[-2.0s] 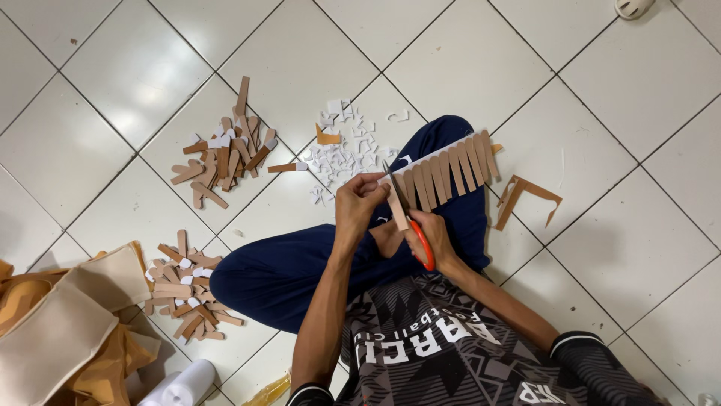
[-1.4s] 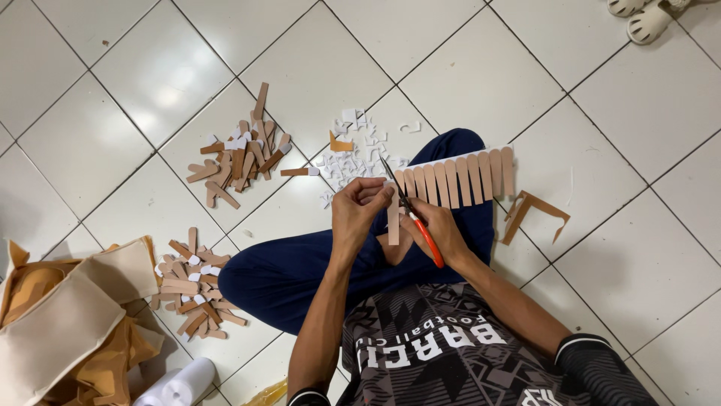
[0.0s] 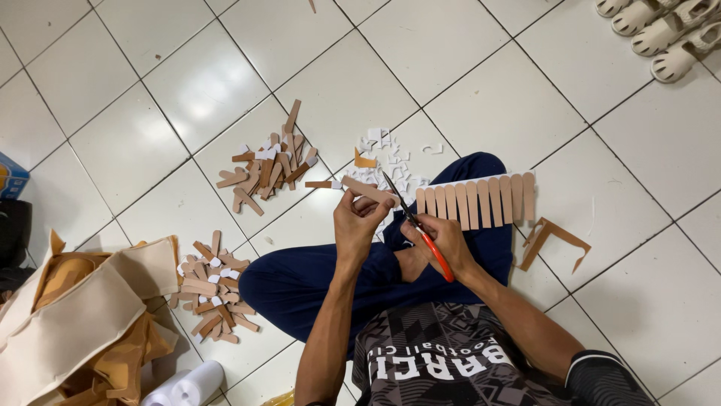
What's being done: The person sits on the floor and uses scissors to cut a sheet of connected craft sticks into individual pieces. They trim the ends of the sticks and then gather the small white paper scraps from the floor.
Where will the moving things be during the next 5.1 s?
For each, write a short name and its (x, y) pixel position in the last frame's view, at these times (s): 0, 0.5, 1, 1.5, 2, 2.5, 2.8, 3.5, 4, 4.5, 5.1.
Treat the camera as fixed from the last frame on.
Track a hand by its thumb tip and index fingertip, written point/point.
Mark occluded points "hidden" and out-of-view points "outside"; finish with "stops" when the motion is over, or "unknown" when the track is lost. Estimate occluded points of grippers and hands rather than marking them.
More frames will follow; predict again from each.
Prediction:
orange-handled scissors: (419, 227) (418, 227) (444, 239) (448, 262) (437, 252) (438, 232) (431, 227) (422, 224) (417, 218) (417, 223) (451, 226)
tan craft stick: (367, 189) (368, 182) (324, 160) stops
tan craft stick: hidden hidden hidden hidden (432, 229) (414, 223) (415, 225) (386, 211) (369, 194) (368, 176) (323, 173)
left hand: (390, 201)/(376, 187) (380, 199)/(372, 185) (387, 195)/(373, 183) (411, 201)/(411, 196) (419, 210)/(419, 208) (408, 201)/(407, 192) (411, 202)/(407, 193) (402, 208)/(390, 183) (394, 195)/(380, 178) (383, 192)/(375, 179) (376, 196)/(350, 187)
right hand: (404, 229)/(407, 229) (402, 232)/(416, 240) (431, 235)/(429, 245) (435, 261)/(444, 280) (424, 246)/(425, 250) (424, 235)/(426, 225) (419, 227)/(420, 219) (407, 226)/(410, 227) (402, 217)/(402, 214) (400, 223)/(404, 223) (436, 221)/(435, 238)

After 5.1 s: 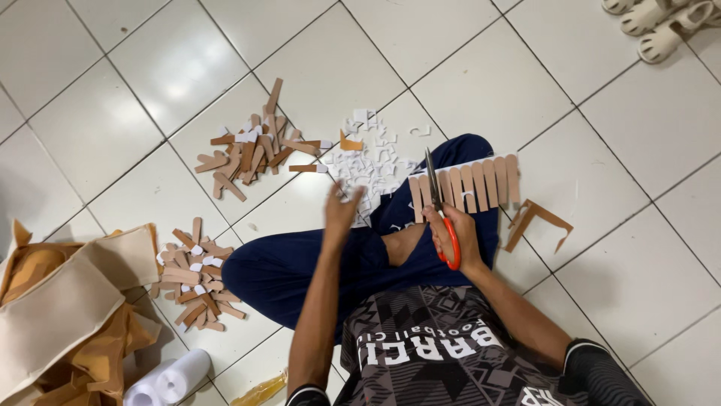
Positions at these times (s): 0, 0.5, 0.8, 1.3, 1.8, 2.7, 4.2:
orange-handled scissors: (442, 212) (439, 244) (426, 247) (422, 228) (422, 217) (412, 210) (432, 224)
sheet of connected craft sticks: (465, 187) (445, 184) (449, 186) (454, 185) (453, 180) (453, 180) (445, 183)
tan craft stick: hidden hidden hidden (409, 214) (405, 218) (372, 197) (308, 157)
left hand: (365, 183)/(338, 174) (397, 185)/(393, 173) (394, 186)/(393, 183) (401, 191)/(400, 187) (402, 191)/(399, 184) (393, 184)/(391, 176) (393, 183)/(383, 172)
right hand: (426, 208)/(426, 224) (426, 244)/(428, 248) (413, 248)/(419, 259) (414, 229)/(415, 239) (411, 221)/(413, 214) (397, 209)/(399, 206) (419, 223)/(418, 231)

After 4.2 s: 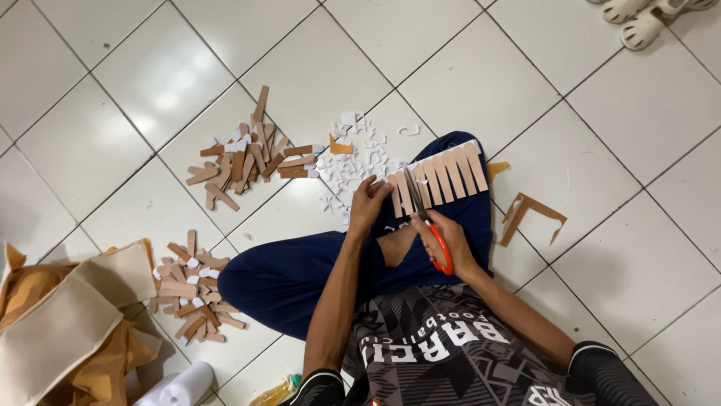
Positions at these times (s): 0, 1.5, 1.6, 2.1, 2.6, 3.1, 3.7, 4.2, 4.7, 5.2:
orange-handled scissors: (428, 221) (421, 224) (423, 220) (418, 217) (414, 209) (405, 201) (412, 201) (434, 213) (429, 230) (427, 230)
tan craft stick: hidden (398, 214) (393, 215) (397, 219) (373, 195) (354, 179) (344, 157) (312, 120) stops
left hand: (387, 182)/(376, 171) (392, 192)/(390, 188) (387, 192)/(387, 187) (396, 194)/(391, 187) (388, 194)/(377, 171) (377, 179)/(364, 162) (356, 176)/(349, 164) (391, 177)/(383, 170) (392, 177)/(389, 171) (390, 177)/(389, 171)
right hand: (415, 221)/(414, 228) (408, 224)/(416, 236) (410, 222)/(414, 230) (406, 218)/(406, 209) (401, 210)/(401, 206) (387, 201)/(387, 197) (394, 202)/(396, 204) (419, 210)/(418, 217) (417, 232)/(425, 247) (416, 232)/(425, 248)

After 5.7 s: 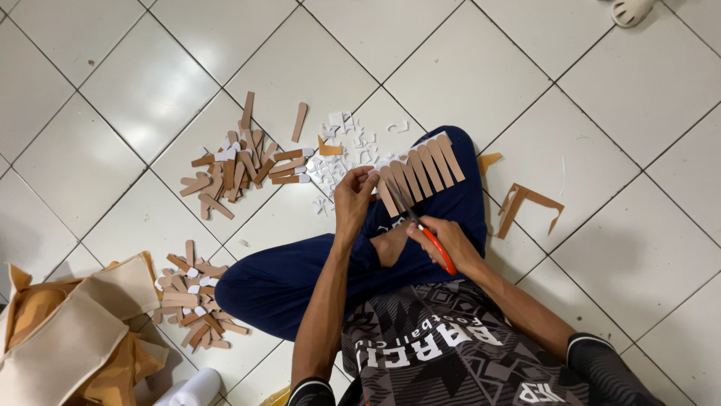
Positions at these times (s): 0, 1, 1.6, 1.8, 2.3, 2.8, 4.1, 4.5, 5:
orange-handled scissors: (420, 227) (411, 213) (411, 212) (407, 208) (395, 197) (398, 201) (420, 226) (419, 215) (411, 207)
tan craft stick: hidden (383, 211) (369, 218) (363, 197) (344, 193) (337, 175) (292, 149) stops
tan craft stick: hidden hidden hidden hidden hidden hidden hidden (405, 199) (389, 206)
left hand: (375, 175)/(374, 169) (377, 189)/(374, 179) (378, 189)/(374, 182) (354, 181)/(359, 167) (365, 173)/(364, 166) (363, 178)/(346, 165) (382, 174)/(381, 169) (392, 181)/(392, 176) (381, 183)/(378, 176)
right hand: (408, 229)/(418, 243) (398, 218)/(403, 217) (396, 214)/(400, 214) (394, 210)/(396, 210) (376, 199)/(379, 190) (380, 205)/(387, 203) (408, 228)/(412, 235) (404, 212)/(408, 214) (398, 212)/(398, 198)

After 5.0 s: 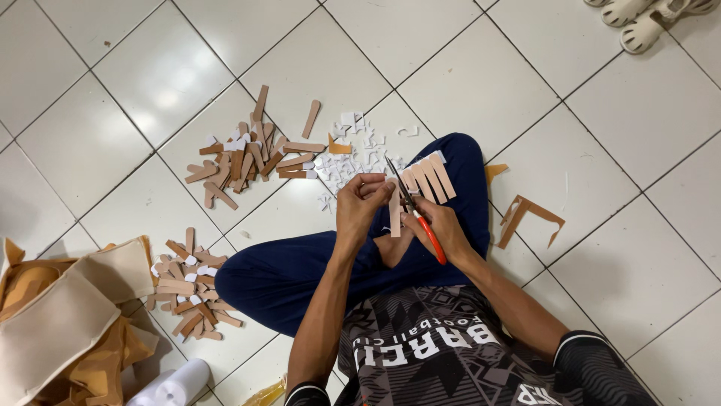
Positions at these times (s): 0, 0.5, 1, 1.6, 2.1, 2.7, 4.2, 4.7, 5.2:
orange-handled scissors: (417, 212) (416, 218) (393, 199) (395, 204) (394, 205) (439, 212) (412, 205) (412, 205) (403, 204)
tan craft stick: (394, 210) (375, 220) (349, 188) (336, 171) (337, 156) (303, 131) stops
tan craft stick: hidden hidden hidden hidden hidden hidden (390, 207) (379, 209) (356, 192)
left hand: (390, 186)/(386, 178) (386, 194)/(384, 187) (370, 172)/(367, 166) (360, 178)/(346, 167) (350, 175)/(343, 163) (386, 181)/(375, 174) (386, 181)/(381, 173) (386, 183)/(383, 173) (380, 177)/(376, 167)
right hand: (404, 216)/(404, 202) (403, 219)/(406, 215) (378, 200)/(381, 197) (376, 204)/(382, 203) (377, 209)/(383, 208) (425, 209)/(424, 213) (399, 209)/(400, 190) (398, 209)/(399, 203) (388, 203)/(391, 203)

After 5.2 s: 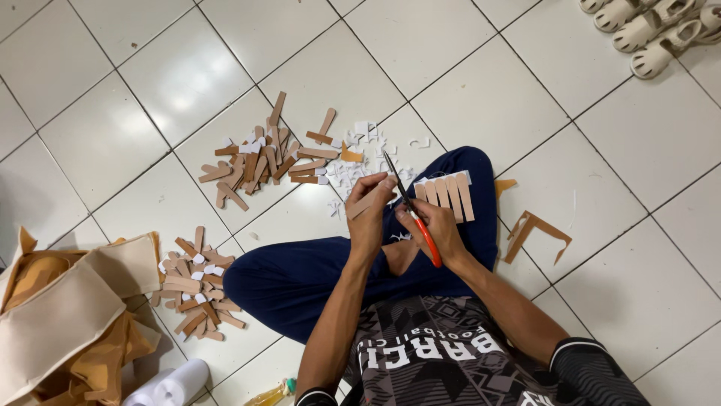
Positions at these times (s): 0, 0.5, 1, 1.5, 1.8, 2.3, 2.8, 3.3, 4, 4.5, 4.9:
orange-handled scissors: (413, 214) (412, 215) (412, 219) (455, 220) (447, 236) (411, 224) (422, 218) (418, 215) (406, 214) stops
sheet of connected craft sticks: (446, 196) (446, 196) (446, 196) (446, 196) (438, 198) (409, 179) (391, 151) stops
tan craft stick: (370, 200) (360, 181) (363, 170) (321, 164) stops
tan craft stick: hidden hidden hidden hidden hidden (390, 198) (389, 211) (395, 216) (362, 201) (354, 184) (357, 168)
left hand: (392, 187)/(389, 177) (383, 188)/(365, 172) (374, 186)/(367, 175) (382, 191)/(367, 179) (416, 189)/(410, 184) (377, 177)/(375, 171) (384, 185)/(383, 174) (394, 192)/(390, 183) (380, 186)/(379, 179) (375, 192)/(360, 178) (367, 186)/(359, 172)
right hand: (400, 213)/(401, 212) (395, 214)/(399, 215) (394, 220)/(404, 225) (439, 215)/(437, 228) (432, 232)/(435, 240) (399, 227)/(401, 211) (407, 220)/(412, 221) (405, 216)/(405, 207) (391, 213)/(392, 210) (389, 215)/(392, 214) (389, 218)/(397, 221)

